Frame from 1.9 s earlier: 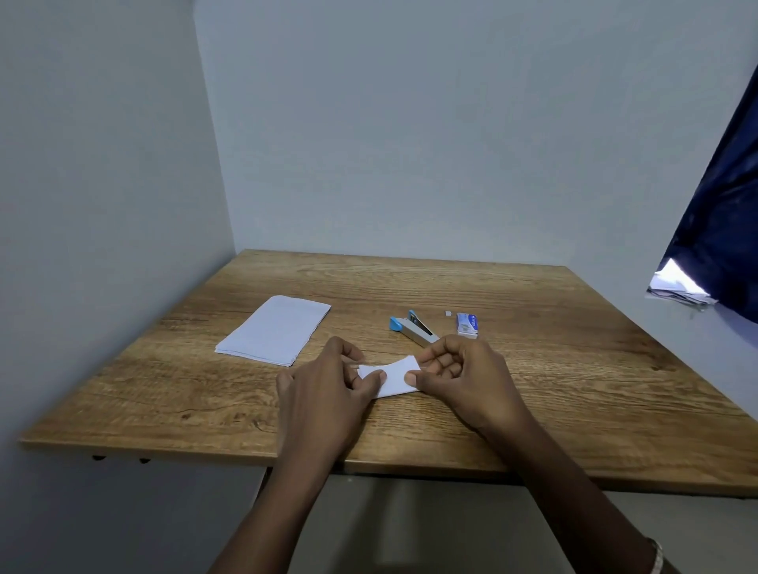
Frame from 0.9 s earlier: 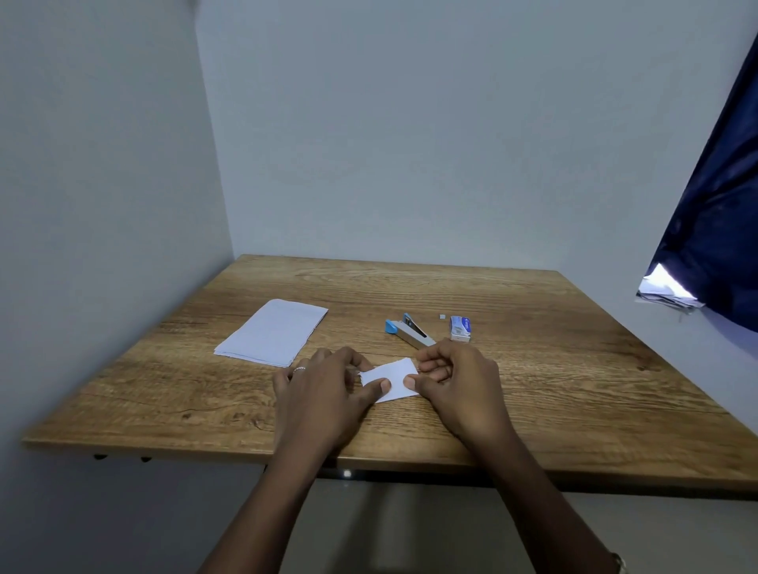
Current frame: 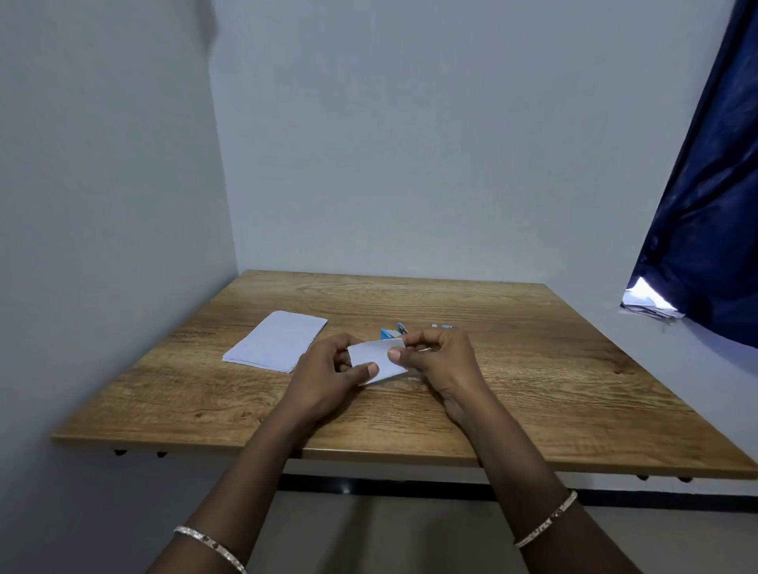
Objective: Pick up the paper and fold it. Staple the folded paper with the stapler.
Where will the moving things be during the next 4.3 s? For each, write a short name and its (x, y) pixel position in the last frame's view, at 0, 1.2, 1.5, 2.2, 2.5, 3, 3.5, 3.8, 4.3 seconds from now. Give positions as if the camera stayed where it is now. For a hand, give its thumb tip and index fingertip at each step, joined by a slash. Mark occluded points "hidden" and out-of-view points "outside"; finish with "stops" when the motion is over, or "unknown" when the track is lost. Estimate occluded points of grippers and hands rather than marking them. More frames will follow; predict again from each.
small folded white paper: (378, 360) (367, 342) (374, 345) (361, 291) (363, 279) (372, 277) (379, 281) stops
blue and silver stapler: (397, 334) (397, 334) (397, 334) (397, 326) (409, 296) (394, 304) stops
left hand: (376, 364)/(364, 359) (369, 361)/(356, 357) (372, 359)/(358, 373) (363, 305)/(354, 314) (364, 292)/(365, 296) (369, 287)/(374, 285) (376, 291)/(379, 290) stops
right hand: (387, 356)/(395, 349) (378, 351)/(388, 373) (387, 354)/(394, 371) (390, 330)/(407, 326) (401, 288)/(403, 284) (387, 301)/(382, 294) (390, 301)/(384, 299) (390, 302)/(386, 298) (389, 303)/(383, 304)

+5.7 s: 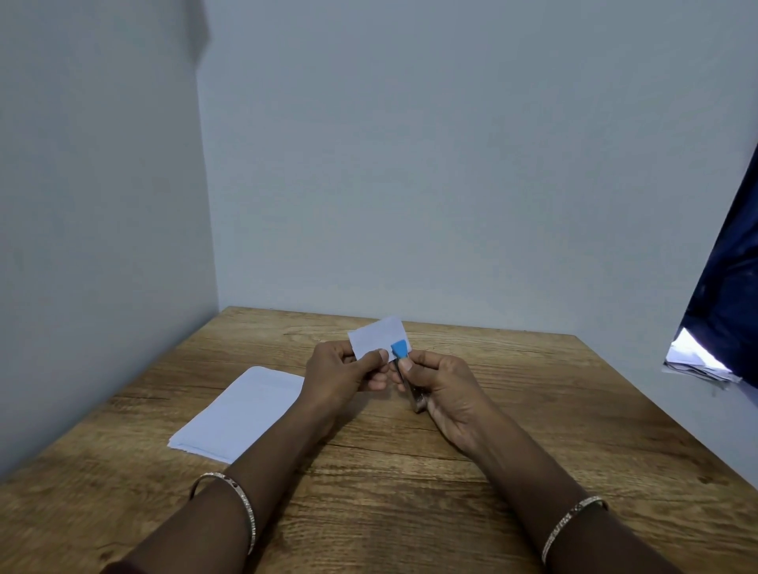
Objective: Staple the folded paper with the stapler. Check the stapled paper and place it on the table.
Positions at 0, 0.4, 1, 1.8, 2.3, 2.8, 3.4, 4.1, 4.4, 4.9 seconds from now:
small folded white paper: (379, 340) (381, 341) (372, 339) (388, 336) (391, 339) (383, 339) (375, 337) (378, 341) (390, 345) (403, 358)
blue and silver stapler: (409, 376) (414, 376) (420, 378) (407, 378) (411, 376) (405, 378) (414, 412) (426, 410) stops
left hand: (383, 353)/(383, 358) (386, 354)/(386, 360) (375, 348)/(373, 364) (380, 345)/(376, 350) (383, 347)/(369, 350) (375, 347)/(365, 346) (366, 345)/(355, 329) (369, 347)/(355, 324) (382, 352)/(376, 328) (386, 346)/(395, 346)
right hand: (397, 365)/(391, 360) (398, 367)/(395, 364) (410, 353)/(395, 355) (385, 372)/(392, 352) (387, 369)/(393, 357) (380, 367)/(393, 361) (387, 384)/(411, 385) (420, 334)/(439, 352) (412, 359)/(406, 341) (414, 344)/(405, 343)

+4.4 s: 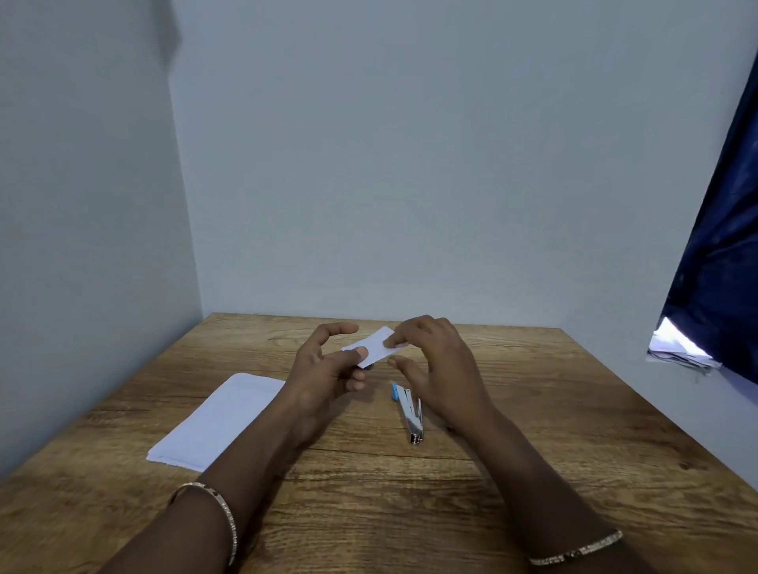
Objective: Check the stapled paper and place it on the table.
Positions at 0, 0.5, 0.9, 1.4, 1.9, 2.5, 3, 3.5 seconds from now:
small folded white paper: (374, 347) (387, 359) (378, 353) (378, 339) (383, 333) (389, 350) (381, 350) (338, 407)
left hand: (366, 353)/(360, 330) (369, 347)/(379, 347) (362, 335)/(376, 341) (363, 342)/(360, 334) (351, 333)/(355, 328) (363, 329)/(367, 353) (355, 341)/(358, 341) (314, 354)/(323, 352)
right hand: (396, 360)/(389, 342) (398, 345)/(389, 344) (392, 353)/(383, 326) (394, 345)/(394, 338) (419, 350)/(417, 352) (411, 329)/(404, 327) (400, 343)/(400, 325) (364, 434)/(361, 442)

